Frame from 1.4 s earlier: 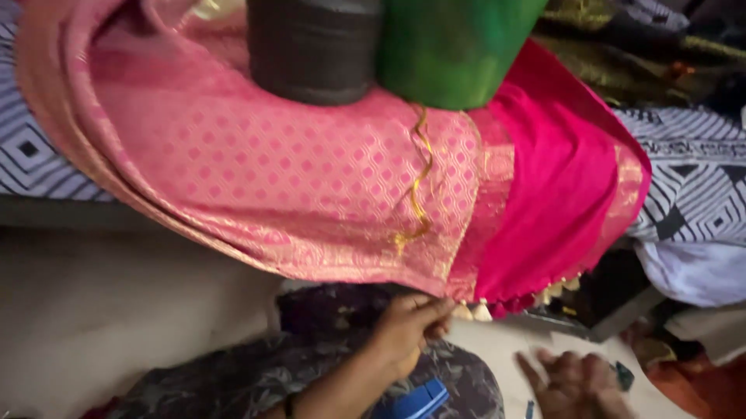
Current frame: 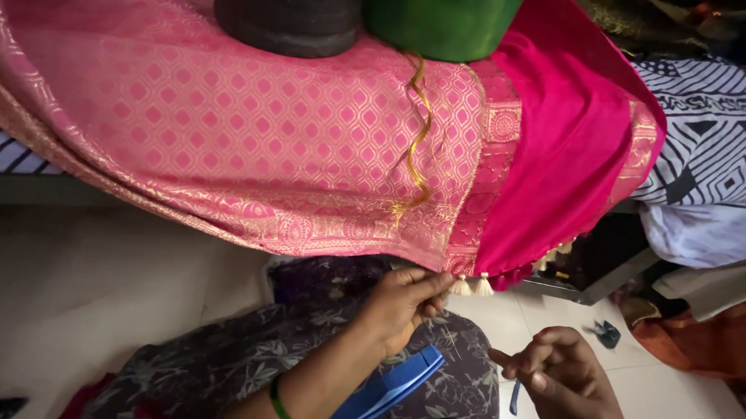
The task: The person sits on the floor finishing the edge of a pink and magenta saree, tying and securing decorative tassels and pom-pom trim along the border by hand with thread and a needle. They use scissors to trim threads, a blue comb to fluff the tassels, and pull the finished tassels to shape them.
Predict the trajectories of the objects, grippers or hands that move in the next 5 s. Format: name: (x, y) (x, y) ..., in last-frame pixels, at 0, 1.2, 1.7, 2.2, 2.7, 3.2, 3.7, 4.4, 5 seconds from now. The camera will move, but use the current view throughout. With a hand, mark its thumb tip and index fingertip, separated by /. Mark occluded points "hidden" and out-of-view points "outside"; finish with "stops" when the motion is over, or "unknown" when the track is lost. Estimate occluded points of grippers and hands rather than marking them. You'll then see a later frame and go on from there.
pink and magenta saree: (344, 145) (347, 143) (342, 145) (332, 148) (339, 144) (333, 148) (326, 144) stops
left hand: (444, 276)/(449, 291) (428, 291)/(430, 285) (431, 296)/(429, 292) (423, 300)/(421, 295) (429, 297)/(429, 297) (415, 297)/(413, 290) (441, 299)/(435, 294) (428, 293)/(423, 287) (443, 301)/(439, 295)
right hand: (535, 377)/(539, 339) (424, 287)/(399, 272) (445, 295)/(435, 273) (432, 305)/(422, 291) (443, 300)/(442, 285) (426, 285)/(402, 266) (454, 293)/(452, 290) (450, 296)/(445, 296) (455, 304)/(454, 293)

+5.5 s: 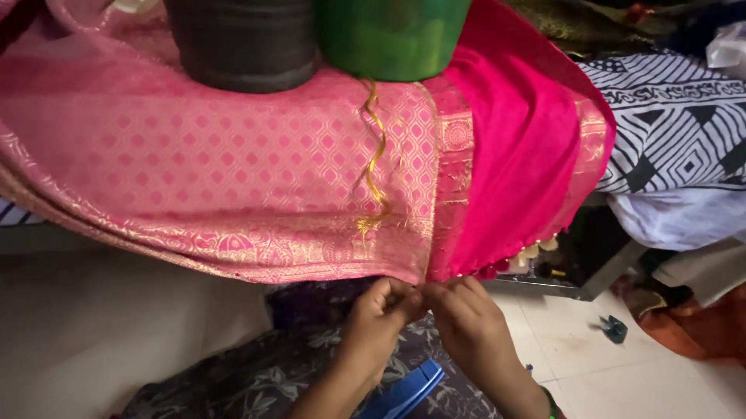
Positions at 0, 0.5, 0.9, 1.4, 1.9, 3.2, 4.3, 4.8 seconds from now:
pink and magenta saree: hidden hidden hidden hidden (359, 161) hidden (354, 210) (327, 200)
beige tassel thread bundle: hidden hidden hidden hidden (417, 288) hidden (428, 304) hidden
left hand: (418, 299)/(417, 299) (424, 302)/(422, 302) (430, 319)/(429, 311) (416, 295)/(425, 274) (408, 283)/(404, 280) (426, 301)/(419, 299) (422, 317)/(418, 314) (410, 264)/(407, 266)
right hand: (436, 307)/(427, 287) (440, 306)/(437, 296) (443, 287)/(446, 286) (444, 299)/(443, 294) (453, 302)/(437, 292) (438, 310)/(438, 296) (435, 327)/(436, 322) unknown

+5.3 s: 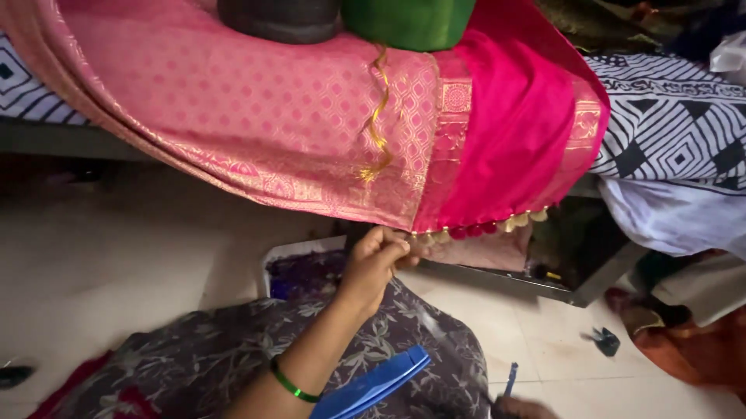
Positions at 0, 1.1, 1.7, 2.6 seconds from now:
black-handled scissors: hidden (493, 287) (476, 275) hidden
beige tassel thread bundle: hidden (403, 253) (389, 261) (366, 276)
left hand: (403, 246)/(401, 246) (401, 260)/(406, 263) (404, 261)/(405, 266) (360, 203)/(373, 208)
right hand: outside/(505, 415) (508, 338)/(517, 303) (492, 317)/(496, 286) (392, 338)/(386, 321)

